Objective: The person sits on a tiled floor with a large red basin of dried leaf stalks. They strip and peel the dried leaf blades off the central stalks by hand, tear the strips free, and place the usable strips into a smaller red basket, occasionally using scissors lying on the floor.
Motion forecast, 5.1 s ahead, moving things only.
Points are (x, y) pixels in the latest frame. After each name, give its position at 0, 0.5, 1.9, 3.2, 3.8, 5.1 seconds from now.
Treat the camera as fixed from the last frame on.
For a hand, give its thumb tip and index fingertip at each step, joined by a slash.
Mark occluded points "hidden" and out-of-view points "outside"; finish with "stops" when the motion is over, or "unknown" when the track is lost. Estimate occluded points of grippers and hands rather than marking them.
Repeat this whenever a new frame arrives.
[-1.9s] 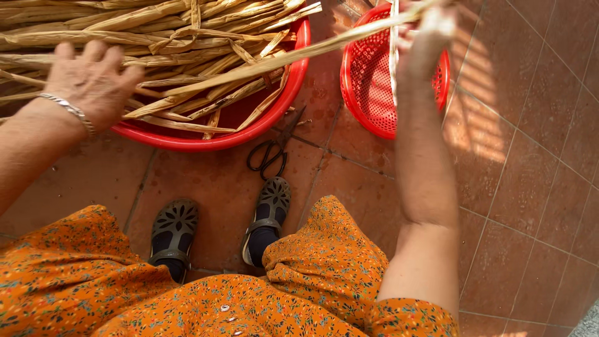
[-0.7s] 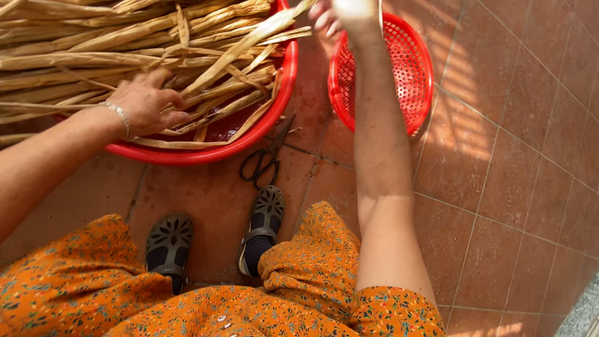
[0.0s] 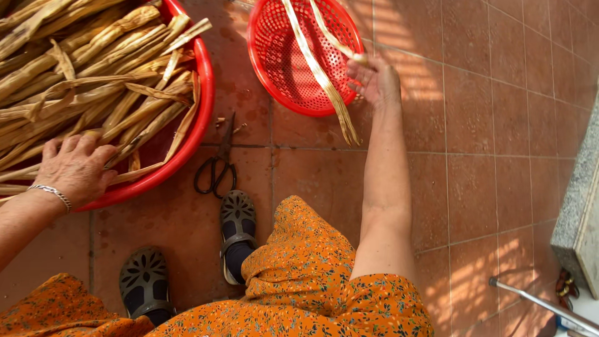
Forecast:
dried tan leaf stalk: (323, 25) (330, 61) (328, 31) stops
dried tan leaf stalk: hidden (59, 150) (11, 106) outside (70, 215) hidden
left hand: (119, 175)/(117, 145) (112, 135)/(101, 130) (69, 110)/(66, 89) (58, 108)/(60, 89) (102, 117)/(112, 96) unknown
right hand: (368, 58)/(359, 56) (351, 123)/(349, 110) (175, 121)/(160, 109) (149, 109)/(150, 120) (134, 99)/(126, 98) (74, 81)/(49, 64)

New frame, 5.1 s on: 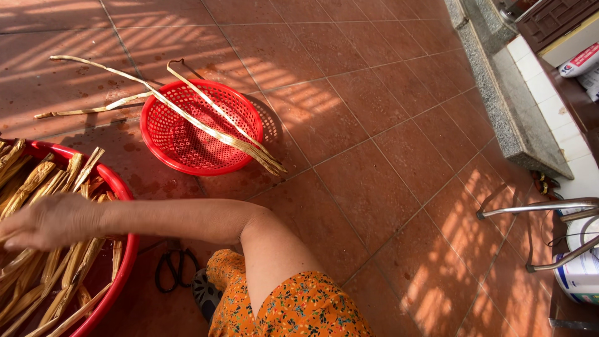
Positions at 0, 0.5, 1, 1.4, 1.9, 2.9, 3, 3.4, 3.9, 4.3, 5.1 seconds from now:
dried tan leaf stalk: hidden hidden (46, 317) (52, 312) (61, 330) (62, 298) (45, 314) outside (55, 284) (28, 258) (67, 300)

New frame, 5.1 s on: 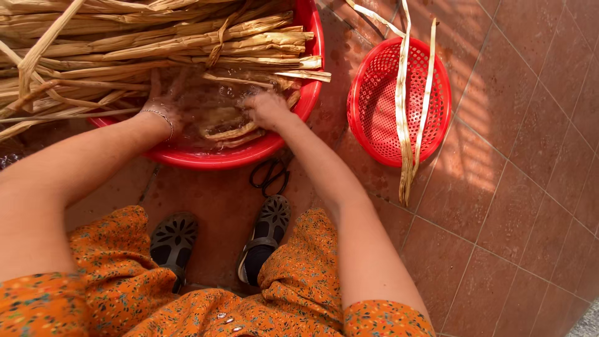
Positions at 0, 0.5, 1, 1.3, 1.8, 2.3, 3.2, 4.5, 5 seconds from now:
dried tan leaf stalk: (201, 117) (324, 108) (554, 91) (417, 90) (409, 77) stops
dried tan leaf stalk: hidden hidden hidden hidden hidden (118, 61) (170, 78) (155, 67) (190, 96)
left hand: (196, 142)/(206, 112) (167, 49)/(171, 46) (176, 62)/(183, 65) (187, 74)/(192, 74) (196, 128)/(195, 116) (175, 74)/(164, 66) (279, 89)/(278, 81) (384, 28)/(367, 45) (357, 110)/(348, 119)

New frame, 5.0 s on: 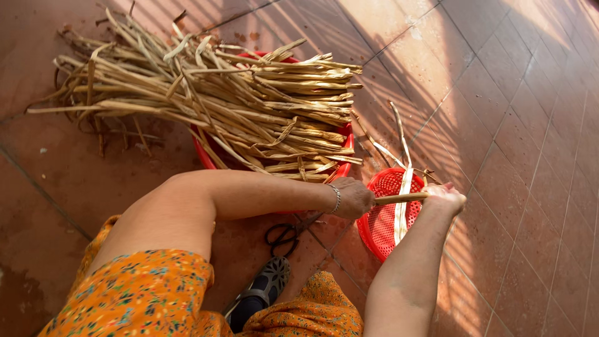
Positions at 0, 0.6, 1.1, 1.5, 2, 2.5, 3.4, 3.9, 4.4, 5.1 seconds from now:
dried tan leaf stalk: (245, 161) (227, 175) (261, 202) (257, 221) (247, 230) (284, 169) (213, 177) (362, 217) (559, 271) (391, 216)
left hand: (367, 204)/(358, 210) (329, 217)/(327, 209) (308, 210)/(296, 206) (284, 224)/(269, 217) (248, 227)/(241, 218) (221, 164)/(242, 158) (231, 191)/(236, 179) (260, 167)/(248, 165) (260, 165)/(277, 156) (274, 148)/(279, 152)
right hand: (455, 187)/(452, 185) (469, 192)/(462, 191) (466, 203)/(462, 201) (476, 230)/(474, 228) (497, 285)/(494, 280) (461, 185)/(463, 179) (268, 196)/(261, 192) unknown

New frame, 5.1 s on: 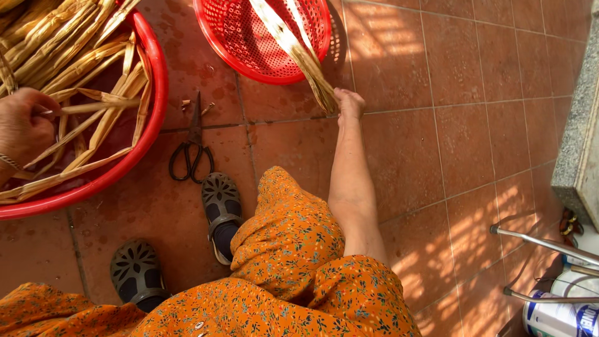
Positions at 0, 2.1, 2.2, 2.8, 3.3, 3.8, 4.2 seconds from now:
dried tan leaf stalk: (271, 21) outside stops
dried tan leaf stalk: (42, 112) (69, 93) (66, 108) (92, 125) (67, 138) (106, 153) (19, 94)
left hand: (50, 97)/(63, 94) (91, 60)/(100, 92) (100, 83)/(107, 113) (89, 133)/(104, 150) (69, 152)/(73, 129) (89, 177)/(94, 172) (57, 79)/(45, 73)

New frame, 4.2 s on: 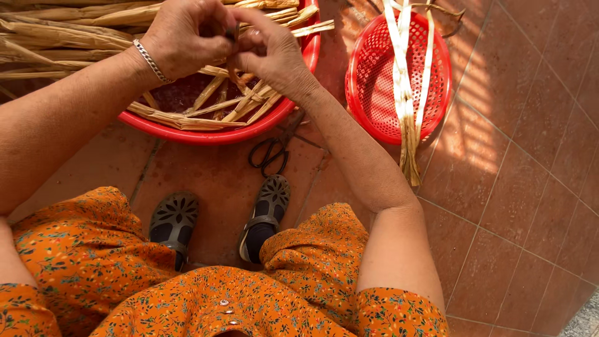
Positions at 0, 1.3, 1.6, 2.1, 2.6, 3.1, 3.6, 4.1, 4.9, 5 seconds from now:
dried tan leaf stalk: (201, 39) (234, 45) (228, 63) (242, 73) (327, 65) (406, 58) stops
dried tan leaf stalk: hidden hidden hidden hidden hidden hidden (146, 57) (176, 101) (210, 97) (208, 99)
left hand: (237, 46)/(231, 36) (280, 22)/(277, 45) (259, 58)/(253, 70) (206, 80)/(208, 81) (181, 89)/(181, 81) (188, 115)/(187, 98) (191, 70)/(186, 60) (196, 107)/(197, 97) (218, 66)/(217, 31) (259, 50)/(260, 29)

